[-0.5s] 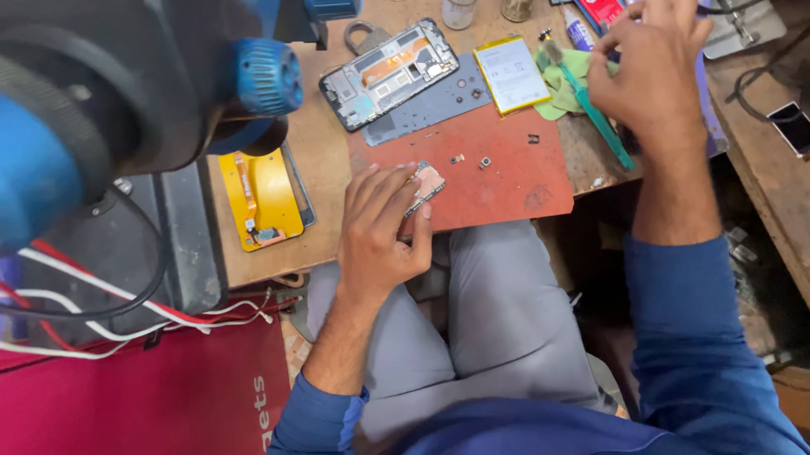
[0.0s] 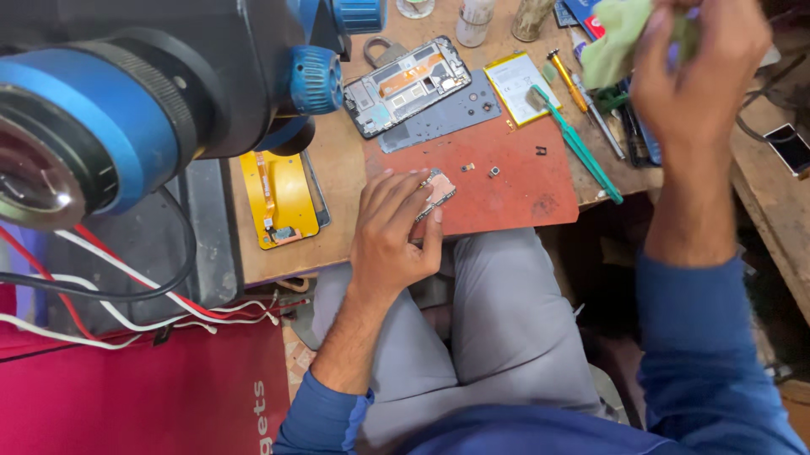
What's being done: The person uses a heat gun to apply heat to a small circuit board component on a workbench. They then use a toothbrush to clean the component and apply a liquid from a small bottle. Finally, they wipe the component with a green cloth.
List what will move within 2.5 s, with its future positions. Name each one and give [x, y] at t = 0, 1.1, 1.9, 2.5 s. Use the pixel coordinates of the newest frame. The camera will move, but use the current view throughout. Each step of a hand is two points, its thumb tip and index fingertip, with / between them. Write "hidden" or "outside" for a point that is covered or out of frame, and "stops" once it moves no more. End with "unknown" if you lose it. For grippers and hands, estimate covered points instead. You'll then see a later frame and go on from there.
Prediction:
green cloth: [623, 40] [491, 237] [498, 261] [488, 271]
left hand: [434, 210]/[429, 189] [497, 257]/[477, 241] [488, 258]/[479, 239] [474, 248]/[478, 241]
right hand: [666, 39]/[664, 35] [509, 240]/[514, 224] [501, 247]/[504, 230] [525, 284]/[494, 256]

